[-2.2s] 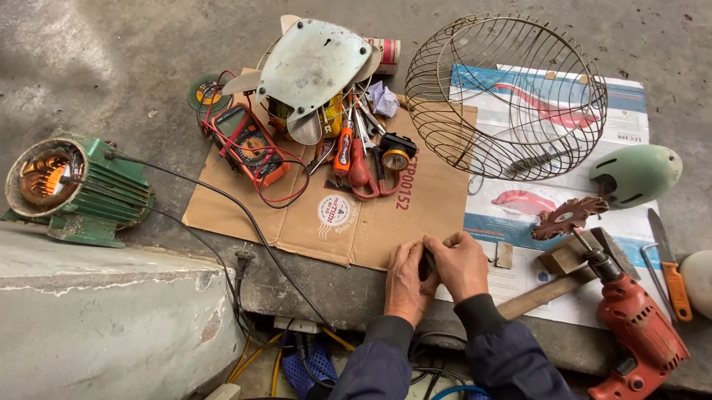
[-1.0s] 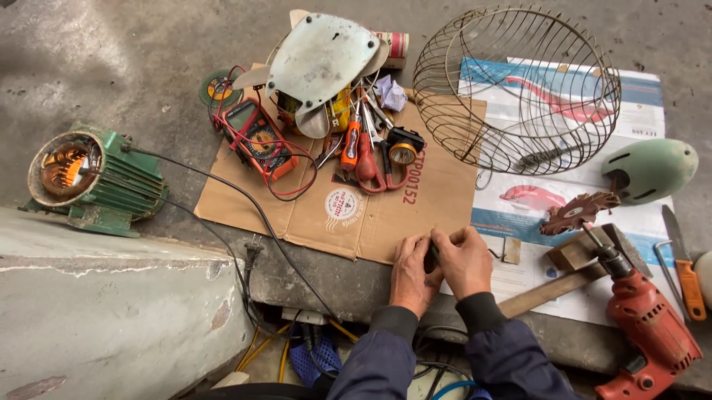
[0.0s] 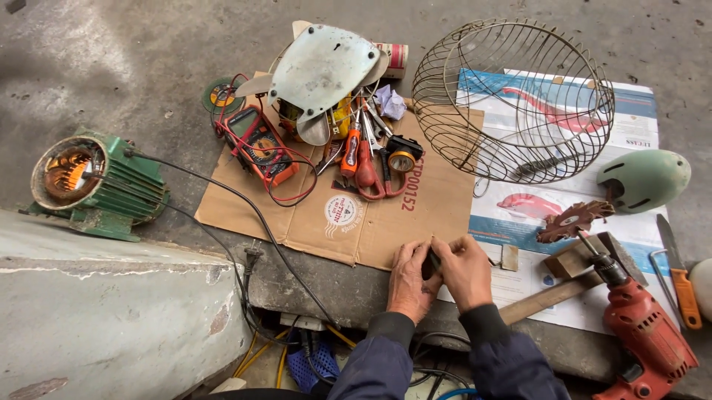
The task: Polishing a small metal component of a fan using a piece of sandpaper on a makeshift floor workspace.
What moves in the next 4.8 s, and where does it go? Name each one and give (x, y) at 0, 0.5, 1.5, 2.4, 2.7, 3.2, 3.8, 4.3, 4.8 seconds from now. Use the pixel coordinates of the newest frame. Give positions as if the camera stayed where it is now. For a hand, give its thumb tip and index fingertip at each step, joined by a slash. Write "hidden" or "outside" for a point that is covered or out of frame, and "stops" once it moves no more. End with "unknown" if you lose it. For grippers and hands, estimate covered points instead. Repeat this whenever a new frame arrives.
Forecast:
right hand: (431, 246)/(444, 258) (436, 248)/(445, 257) (437, 238)/(447, 252) (429, 248)/(441, 255) (425, 239)/(445, 251) (432, 238)/(446, 251) (459, 258)/(461, 264) (433, 238)/(444, 247) (436, 237)/(445, 250)

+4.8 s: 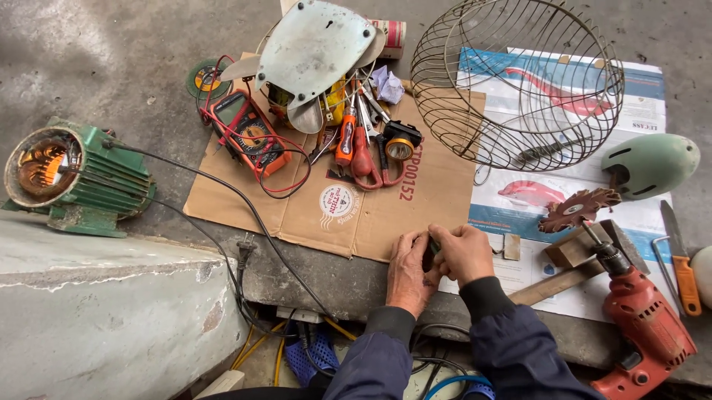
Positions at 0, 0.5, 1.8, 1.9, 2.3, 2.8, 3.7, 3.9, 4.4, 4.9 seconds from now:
right hand: (435, 232)/(444, 246) (434, 233)/(444, 247) (427, 234)/(444, 243) (429, 244)/(442, 248) (429, 235)/(442, 245) (435, 237)/(441, 244) (459, 243)/(464, 257) (455, 242)/(463, 249) (441, 230)/(451, 243) (441, 237)/(443, 247)

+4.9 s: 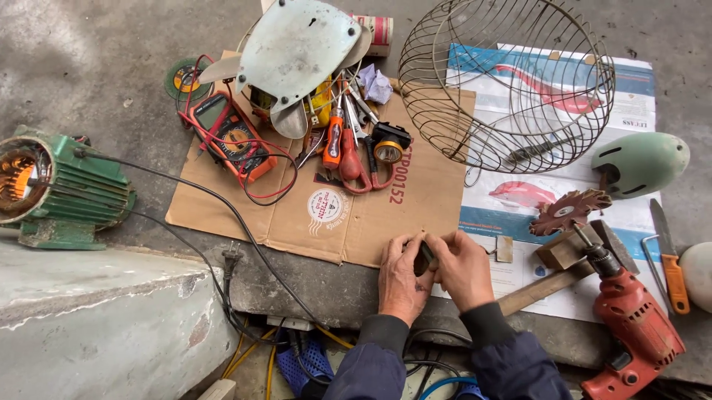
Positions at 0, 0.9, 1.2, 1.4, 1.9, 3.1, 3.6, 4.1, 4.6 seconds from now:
pale green fan joint with metal link arm: (425, 257) hidden hidden hidden (411, 264) (432, 246) (428, 240) (431, 244) (421, 267)
right hand: (431, 240)/(433, 249) (433, 250)/(439, 258) (427, 243)/(433, 251) (421, 237)/(432, 250) (425, 250)/(428, 251) (443, 236)/(449, 241) (439, 229)/(441, 236) (446, 251)/(445, 247) (484, 265)/(486, 247)

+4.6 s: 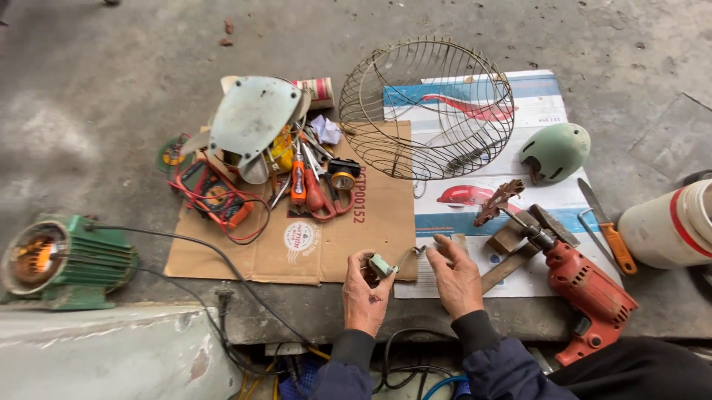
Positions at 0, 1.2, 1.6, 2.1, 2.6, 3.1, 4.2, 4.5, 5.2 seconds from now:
pale green fan joint with metal link arm: (378, 268) (310, 195) (327, 175) (344, 182) (337, 177) (345, 175) (347, 178) (352, 197) (344, 302)
narrow sandpaper strip: hidden (448, 336) hidden hidden hidden hidden hidden hidden (426, 253)
left hand: (393, 276)/(372, 255) (332, 218)/(304, 191) (350, 186)/(331, 152) (330, 166)/(333, 156) (313, 161)/(330, 158) (341, 190)/(319, 137) (351, 196)/(319, 147) (360, 217)/(347, 188) (337, 306)/(333, 283)
right hand: (431, 254)/(434, 239) (341, 249)/(321, 192) (346, 225)/(342, 186) (352, 217)/(345, 166) (353, 212)/(342, 173) (367, 195)/(361, 156) (383, 180)/(370, 174) (375, 213)/(371, 193) (431, 252)/(443, 247)

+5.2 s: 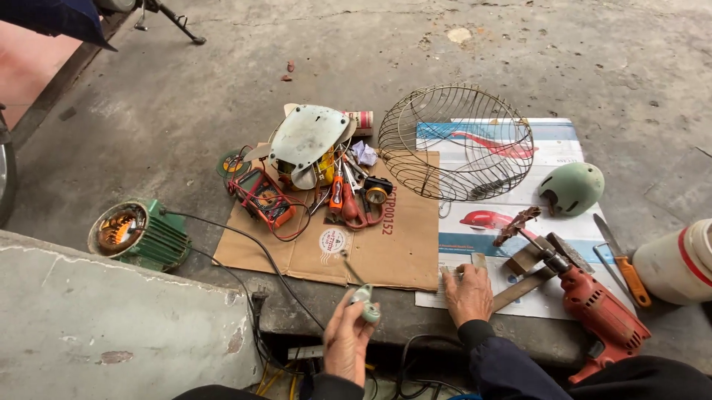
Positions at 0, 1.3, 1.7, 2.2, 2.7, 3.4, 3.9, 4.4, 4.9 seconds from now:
pale green fan joint with metal link arm: (366, 304) (402, 275) (402, 278) (402, 276) (401, 277) (403, 276) stops
left hand: (360, 305)/(357, 289) (407, 291)/(397, 268) (413, 291)/(399, 264) (412, 291)/(401, 265) (416, 291)/(403, 267) (410, 291)/(404, 271) (412, 286)/(405, 270) stops
right hand: (448, 275)/(459, 272) (413, 274)/(414, 278) (406, 271)/(415, 282) (407, 273)/(414, 285) (402, 268)/(413, 283) (398, 268)/(409, 279) stops

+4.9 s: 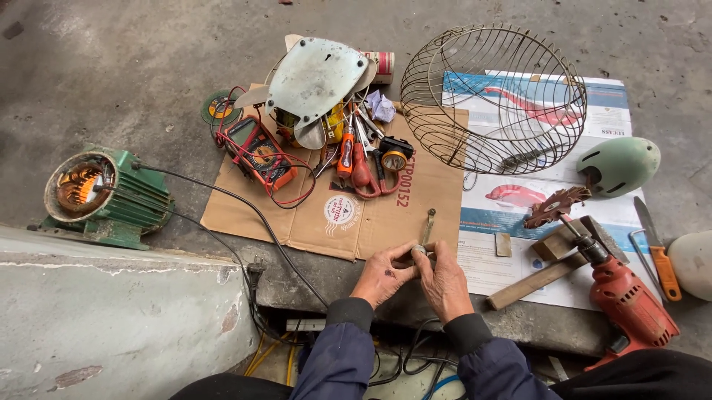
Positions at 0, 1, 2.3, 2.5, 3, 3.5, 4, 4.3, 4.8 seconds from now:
pale green fan joint with metal link arm: (419, 251) (421, 252) (411, 260) (404, 258) (396, 253) (395, 247) (391, 244) stops
square sandpaper piece: (503, 246) (503, 246) (497, 245) (502, 245) (493, 258) (433, 247) hidden hidden hidden
left hand: (427, 265)/(417, 243) (434, 269)/(419, 242) (411, 278)/(406, 252) (390, 266)/(400, 244) (401, 251)/(385, 235) (406, 255)/(394, 241) (402, 261)/(381, 224) (402, 262)/(381, 218) (399, 257)/(386, 214)
right hand: (413, 247)/(424, 253) (415, 246)/(432, 249) (497, 254)/(503, 251) (511, 251)/(506, 250) (519, 267)/(498, 252) (433, 253)/(432, 243) (406, 251)/(399, 234) (407, 259)/(401, 231) (413, 258)/(403, 231)

